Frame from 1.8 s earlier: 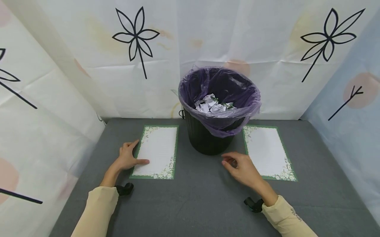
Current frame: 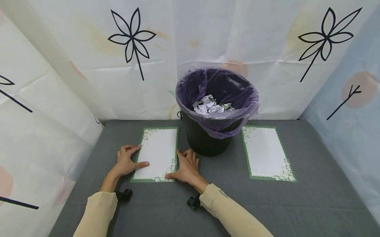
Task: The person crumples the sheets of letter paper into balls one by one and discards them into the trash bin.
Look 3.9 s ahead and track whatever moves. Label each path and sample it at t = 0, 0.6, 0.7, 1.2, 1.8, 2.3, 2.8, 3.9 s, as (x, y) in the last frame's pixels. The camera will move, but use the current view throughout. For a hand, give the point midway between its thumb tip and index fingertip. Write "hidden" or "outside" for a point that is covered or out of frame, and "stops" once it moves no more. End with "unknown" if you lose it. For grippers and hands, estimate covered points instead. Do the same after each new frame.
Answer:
green-bordered floral letter paper: (157, 154) (156, 156) (156, 156) (156, 153) (172, 156) (198, 152) (210, 165) (212, 147)
left hand: (142, 155) (142, 156) (142, 156) (136, 149) (144, 154) (159, 138) (193, 142) (165, 138)
right hand: (169, 162) (170, 158) (169, 158) (172, 157) (192, 153) (222, 152) (226, 157) (257, 151)

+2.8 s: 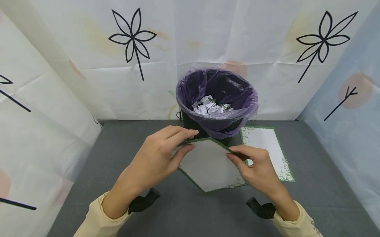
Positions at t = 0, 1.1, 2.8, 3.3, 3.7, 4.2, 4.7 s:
green-bordered floral letter paper: (211, 165) (212, 147) (221, 148) (214, 139) (213, 138) (212, 141) (215, 142)
left hand: (194, 142) (166, 137) (176, 144) (165, 140) (170, 142) (178, 142) (181, 143)
right hand: (226, 156) (257, 151) unknown

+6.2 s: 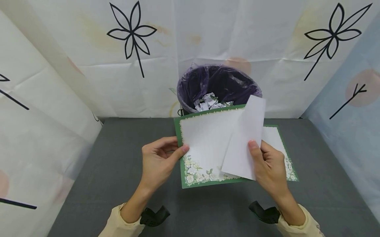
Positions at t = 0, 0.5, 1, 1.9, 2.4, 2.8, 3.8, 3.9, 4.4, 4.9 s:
green-bordered floral letter paper: (221, 144) (221, 145) (226, 145) (223, 147) (225, 149) (225, 151) (224, 152) (223, 150) (221, 152) (220, 159)
left hand: (185, 145) (182, 140) (201, 145) (218, 152) (218, 152) (211, 152) (210, 152) (209, 152) (209, 151) (212, 151)
right hand: (247, 145) (245, 146) (241, 148) (231, 153) (233, 150) (233, 149) (235, 149) (235, 150) (239, 161) (235, 159)

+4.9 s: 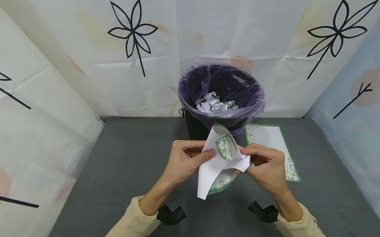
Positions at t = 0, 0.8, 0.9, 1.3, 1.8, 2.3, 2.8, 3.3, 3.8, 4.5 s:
green-bordered floral letter paper: (221, 159) (227, 155) (227, 156) (228, 159) (228, 161) (224, 147) (230, 147) (228, 152) stops
left hand: (213, 150) (217, 158) (219, 159) (219, 162) (218, 161) (211, 141) (215, 144) (221, 149) (223, 147) (228, 160)
right hand: (237, 159) (240, 158) (239, 159) (239, 161) (234, 163) (230, 162) (233, 159) (233, 155) stops

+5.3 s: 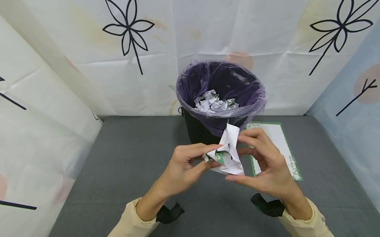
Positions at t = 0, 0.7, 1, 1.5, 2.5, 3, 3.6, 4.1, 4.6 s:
left hand: (220, 158) (221, 162) (220, 159) (222, 157) (225, 151) (229, 159) (224, 156) (223, 159) (220, 152)
right hand: (231, 158) (229, 156) (231, 156) (233, 153) (234, 147) (233, 149) (230, 154) (230, 159) (232, 158)

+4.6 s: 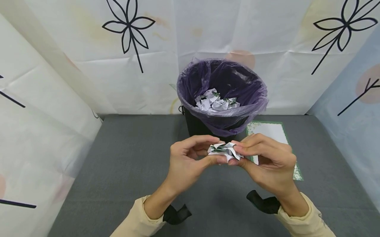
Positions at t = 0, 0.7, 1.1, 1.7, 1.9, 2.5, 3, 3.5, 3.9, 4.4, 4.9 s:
green-bordered floral letter paper: (224, 151) (226, 148) (224, 147) (225, 154) (226, 151) (225, 156) (225, 156) (222, 144) (224, 145) (220, 146) (219, 134)
left hand: (221, 151) (219, 139) (219, 143) (223, 149) (221, 150) (222, 159) (225, 156) (221, 147) (222, 145) (226, 149) (217, 132)
right hand: (234, 158) (234, 159) (235, 161) (230, 159) (230, 155) (227, 158) (228, 161) (224, 146) (221, 146) (219, 149) (220, 137)

